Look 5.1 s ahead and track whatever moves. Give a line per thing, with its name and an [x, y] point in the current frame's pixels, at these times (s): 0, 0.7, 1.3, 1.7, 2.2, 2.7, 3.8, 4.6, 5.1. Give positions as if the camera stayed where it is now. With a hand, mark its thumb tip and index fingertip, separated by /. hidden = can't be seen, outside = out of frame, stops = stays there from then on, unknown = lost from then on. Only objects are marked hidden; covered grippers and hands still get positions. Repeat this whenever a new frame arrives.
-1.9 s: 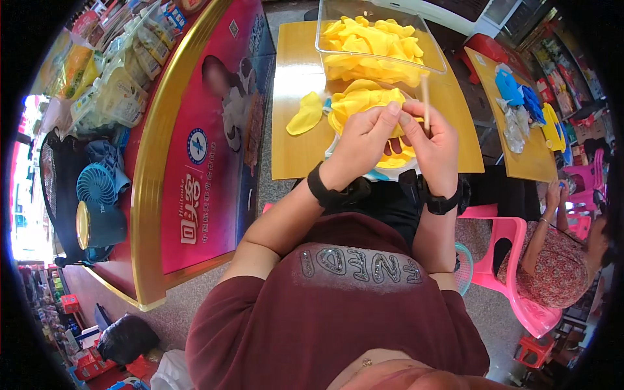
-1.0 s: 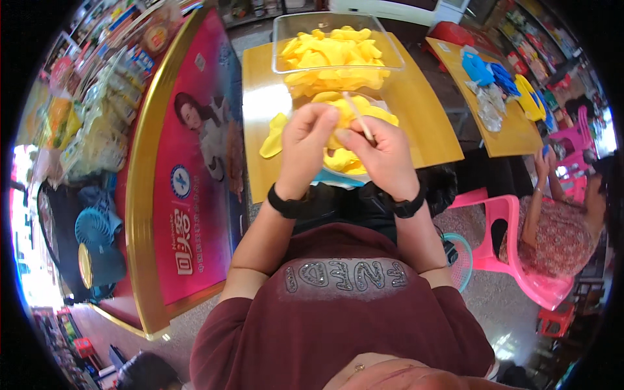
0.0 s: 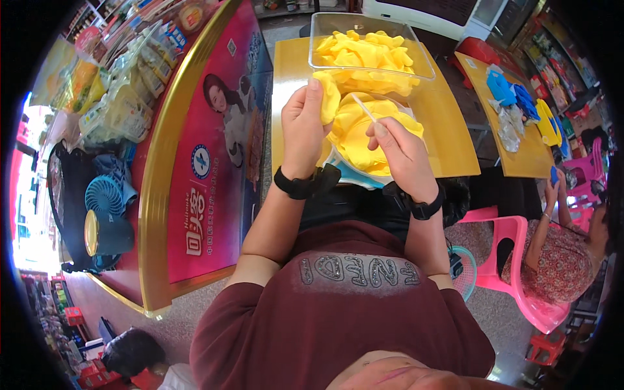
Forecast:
thin wooden stick: [371, 117] [363, 123] [377, 122] [378, 122] [379, 123] [365, 137] [383, 121] [373, 125] [371, 121]
yellow fabric piece: [328, 97] [337, 104] [362, 108] [365, 112] [366, 113] [355, 112] [369, 110] [357, 115] [354, 113]
left hand: [314, 82]/[331, 90] [326, 87]/[344, 95] [352, 104]/[360, 107] [362, 112]/[364, 114] [367, 112]/[379, 114] [358, 111]/[365, 110] [370, 118]/[367, 123] [354, 101]/[363, 110] [345, 102]/[354, 114]
right hand: [378, 131]/[374, 134] [372, 136]/[368, 139] [380, 123]/[373, 131] [379, 125]/[374, 135] [380, 127]/[373, 132] [371, 143]/[369, 148] [384, 126]/[381, 128] [376, 129]/[372, 133] [375, 126]/[368, 136]

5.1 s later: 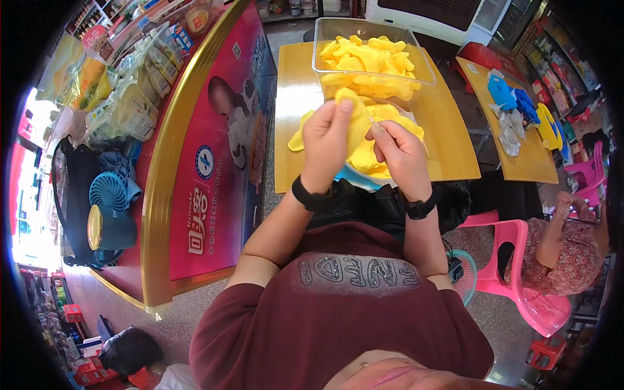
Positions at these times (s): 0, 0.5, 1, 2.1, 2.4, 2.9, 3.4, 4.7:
yellow fabric piece: [356, 116] [354, 115] [355, 116] [361, 96] [375, 111] [356, 123] stops
left hand: [348, 105]/[356, 117] [341, 95]/[353, 101] [354, 104]/[359, 105] [352, 102]/[356, 96] [370, 125]/[368, 122] [358, 106]/[362, 107] [370, 115]/[371, 114] [358, 106]/[361, 112]
right hand: [376, 129]/[369, 139] [373, 130]/[368, 138] [370, 135]/[365, 141] [374, 131]/[369, 136] [389, 123]/[382, 126] [369, 137]/[366, 136] [368, 136]/[363, 142] [371, 132]/[366, 142]

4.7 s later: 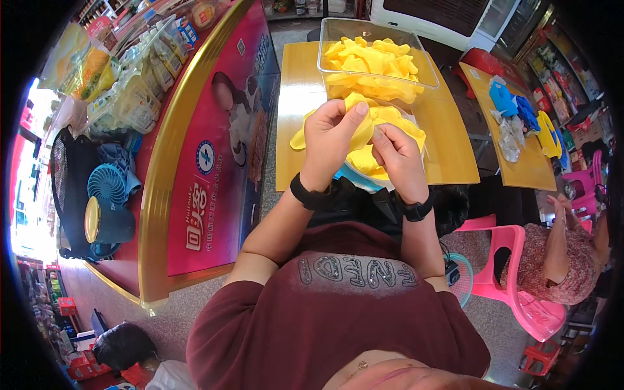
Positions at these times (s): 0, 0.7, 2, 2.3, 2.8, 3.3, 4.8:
thin wooden stick: hidden hidden hidden [394, 110] [411, 113] [403, 139] [402, 133]
yellow fabric piece: [361, 121] [358, 119] [373, 115] [377, 77] hidden hidden hidden
yellow fabric piece: hidden hidden hidden hidden hidden [364, 135] [386, 130]
left hand: [363, 107]/[365, 113] [349, 103]/[362, 106] [367, 114]/[367, 114] [355, 82]/[357, 76] [340, 70]/[339, 61] [359, 141]/[359, 131] [366, 130]/[361, 115]
right hand: [375, 133]/[369, 143] [373, 130]/[363, 140] [390, 122]/[379, 129] [398, 116]/[388, 125] [413, 121]/[403, 129] [394, 145]/[398, 148] [390, 135]/[397, 144]

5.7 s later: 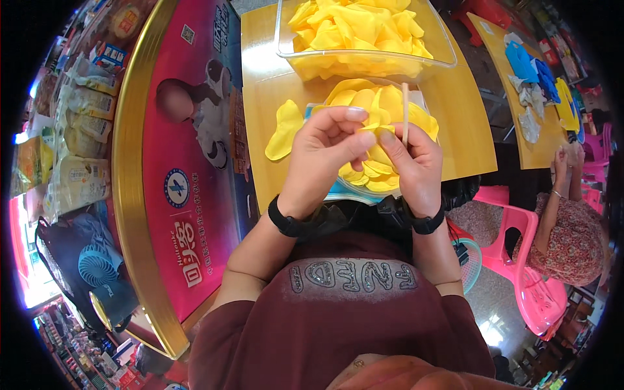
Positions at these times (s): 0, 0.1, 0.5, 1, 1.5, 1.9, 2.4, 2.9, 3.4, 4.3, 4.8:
thin wooden stick: [406, 127] [397, 131] [390, 141] [411, 140] [407, 143] [400, 154] [405, 153] [396, 166] [369, 184] [407, 165] [431, 162]
yellow fabric piece: [376, 136] [373, 135] [374, 140] [376, 154] [372, 161] [359, 171] [365, 165] [352, 164] [339, 160] [365, 173] [379, 172]
left hand: [368, 138]/[363, 119] [371, 146]/[366, 125] [376, 129]/[377, 112] [365, 154]/[357, 127] [369, 163]/[362, 139] [334, 150]/[345, 128] [380, 173]/[368, 135] [348, 158]/[347, 131] [339, 143]/[343, 122] [346, 190]/[358, 150] [336, 155]/[352, 125]
right hand: [380, 137]/[381, 140] [379, 141]/[378, 143] [382, 152]/[382, 152] [391, 152]/[391, 147] [387, 158]/[388, 153] [375, 166]/[376, 157] [378, 161]/[377, 149] [373, 168]/[365, 163] [338, 194]/[342, 189] [399, 156]/[384, 153] [415, 151]/[401, 152]

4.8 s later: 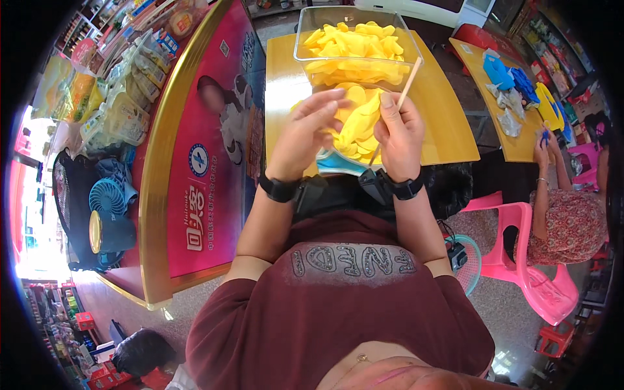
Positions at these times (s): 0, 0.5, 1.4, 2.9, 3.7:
thin wooden stick: [397, 109] [366, 105] [335, 112] [354, 111] [348, 119]
yellow fabric piece: [361, 119] [316, 103] [307, 100] [339, 99] [328, 96]
left hand: [331, 107]/[342, 94] [313, 91]/[334, 93] [289, 85]/[314, 84] [341, 105]/[349, 106] [337, 103]/[344, 109]
right hand: [383, 100]/[376, 105] [356, 111]/[351, 108] [344, 122]/[338, 130] [352, 119]/[348, 128] [352, 123]/[348, 132]

